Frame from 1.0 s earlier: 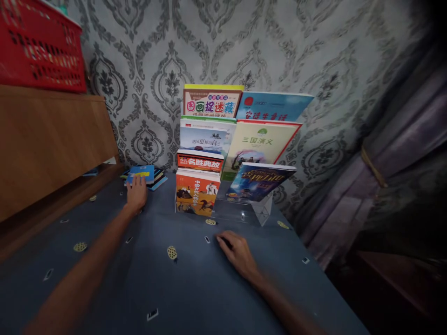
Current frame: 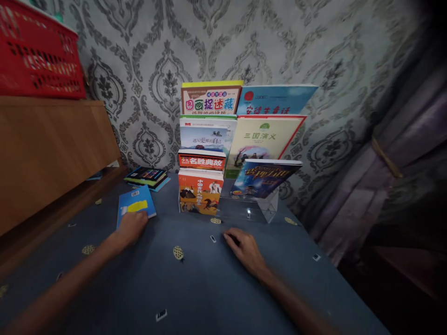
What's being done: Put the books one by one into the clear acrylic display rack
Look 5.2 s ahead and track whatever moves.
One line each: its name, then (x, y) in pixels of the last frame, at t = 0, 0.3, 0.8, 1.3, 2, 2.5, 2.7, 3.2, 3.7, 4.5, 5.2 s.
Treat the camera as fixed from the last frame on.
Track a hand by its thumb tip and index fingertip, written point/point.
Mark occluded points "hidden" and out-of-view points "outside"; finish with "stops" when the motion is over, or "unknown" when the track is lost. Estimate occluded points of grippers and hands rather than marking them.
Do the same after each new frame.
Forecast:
blue book with yellow heart: (136, 207) (160, 259) (161, 269) (165, 267) (165, 264) (162, 262) stops
left hand: (141, 220)/(145, 220) (179, 286)/(188, 277) (182, 269)/(191, 257) (141, 238)/(145, 230) (141, 238)/(147, 231) (167, 250)/(172, 242) (187, 263)/(195, 252) (181, 305)/(195, 293) (141, 284)/(151, 267) (125, 301)/(136, 271) (171, 314)/(180, 290)
right hand: (225, 234)/(222, 240) (224, 235)/(221, 240) (192, 276)/(184, 256) (191, 274)/(183, 257) (172, 312)/(166, 281) (171, 325)/(161, 305) (193, 279)/(181, 267) (194, 266)/(186, 257) (179, 301)/(172, 280) (181, 293)/(174, 275) (186, 282)/(175, 273)

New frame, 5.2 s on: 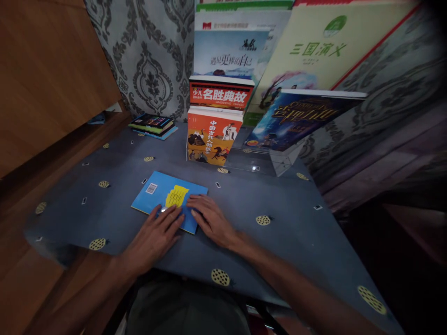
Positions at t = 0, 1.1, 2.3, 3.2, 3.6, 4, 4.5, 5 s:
blue book with yellow heart: (170, 199) (170, 193) (200, 208) stops
left hand: (178, 232)/(186, 218) (161, 215)/(181, 207) (184, 192)/(185, 185) (181, 193)/(185, 185) (196, 189)/(198, 178) (218, 193)/(219, 180) (218, 208)/(226, 197) (223, 248)/(237, 233)
right hand: (192, 212)/(182, 206) (200, 207)/(195, 197) (218, 187)/(216, 191) (214, 180)/(207, 174) (233, 168)/(214, 169) (237, 168)/(215, 167) (235, 168)/(215, 169) (232, 169)/(213, 170)

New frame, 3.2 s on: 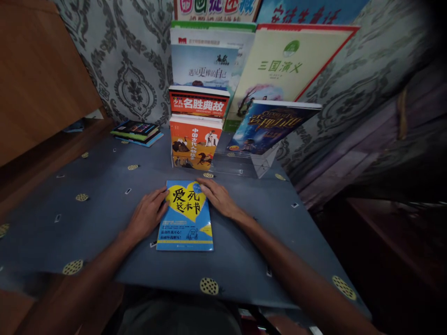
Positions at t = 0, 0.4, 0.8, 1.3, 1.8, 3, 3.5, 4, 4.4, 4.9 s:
left hand: (167, 201)/(171, 192) (182, 196)/(184, 185) (204, 198)/(205, 185) (205, 214)/(212, 202) (210, 255)/(224, 237) (170, 175)/(177, 174) (174, 180)/(179, 177) (176, 183)/(182, 180) stops
right hand: (199, 186)/(193, 180) (215, 174)/(199, 174) (219, 173)/(199, 173) (217, 173)/(200, 174) (215, 174)/(198, 176) (173, 213)/(168, 198) (133, 282)/(137, 238) (162, 276)/(165, 233) (182, 270)/(182, 228) (181, 219)/(185, 197)

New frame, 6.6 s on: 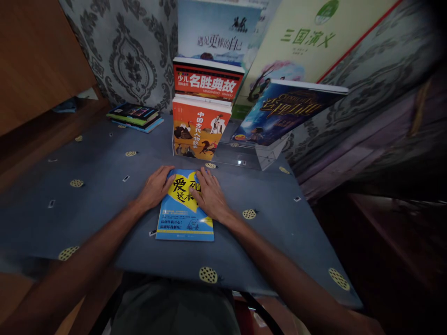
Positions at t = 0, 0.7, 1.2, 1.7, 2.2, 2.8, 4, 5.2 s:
blue book with yellow heart: (186, 204) (186, 204) (185, 205) (186, 205) (186, 202) (207, 198) (227, 184) (262, 163)
left hand: (174, 175)/(176, 169) (172, 175)/(174, 169) (168, 165)/(168, 163) (175, 178)/(179, 174) (171, 173)/(175, 165) (190, 165)/(194, 161) (227, 192)/(219, 182) (247, 172)/(244, 161)
right hand: (188, 187)/(194, 172) (188, 187)/(193, 172) (189, 187)/(195, 172) (190, 183)/(197, 170) (204, 175)/(200, 175) (239, 185)/(218, 181) (244, 193)/(242, 172) (278, 184)/(266, 168)

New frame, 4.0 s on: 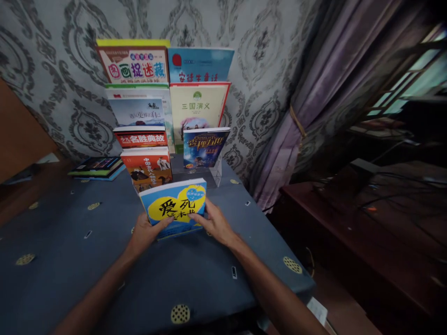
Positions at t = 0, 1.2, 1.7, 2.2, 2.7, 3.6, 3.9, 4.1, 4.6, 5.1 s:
blue book with yellow heart: (176, 210) (199, 186) (211, 135) (208, 134) (205, 139) (203, 147) stops
left hand: (175, 217)/(173, 210) (189, 196)/(188, 187) (193, 149)/(192, 140) (188, 148)/(188, 138) (190, 147)/(189, 133) (185, 144)/(180, 133) (185, 145)/(182, 134) (185, 144)/(182, 134) (184, 143)/(182, 135) (183, 143)/(179, 130)
right hand: (188, 214)/(187, 196) (211, 199)/(206, 188) (220, 148)/(214, 139) (214, 144)/(211, 136) (214, 148)/(213, 144) (216, 144)/(218, 136) (216, 145)/(217, 135) (216, 144)/(217, 136) (216, 144)/(215, 136) (216, 148)/(215, 142)

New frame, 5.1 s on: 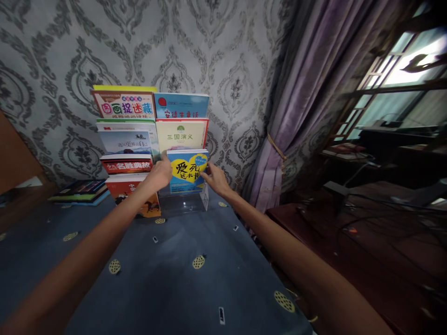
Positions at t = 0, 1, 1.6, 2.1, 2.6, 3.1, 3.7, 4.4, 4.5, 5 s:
black book with colorful cover: (80, 188) (80, 188) (80, 188) (80, 188) (80, 188) (80, 188) (79, 187) (82, 188) (82, 189) (76, 203)
left hand: (169, 168)/(166, 157) (167, 169)/(168, 163) (155, 222)/(167, 213) (128, 235)/(136, 231) (126, 237)/(135, 236) (113, 222)/(120, 221) (96, 190)/(93, 187) (102, 192)/(98, 192) (102, 194)/(97, 193) (98, 211)/(92, 209)
right hand: (200, 173)/(200, 167) (200, 173)/(200, 165) (200, 175)/(200, 168) (200, 186)/(203, 180) (150, 212)/(146, 203) (142, 234)/(136, 234) (142, 235)/(135, 237) stops

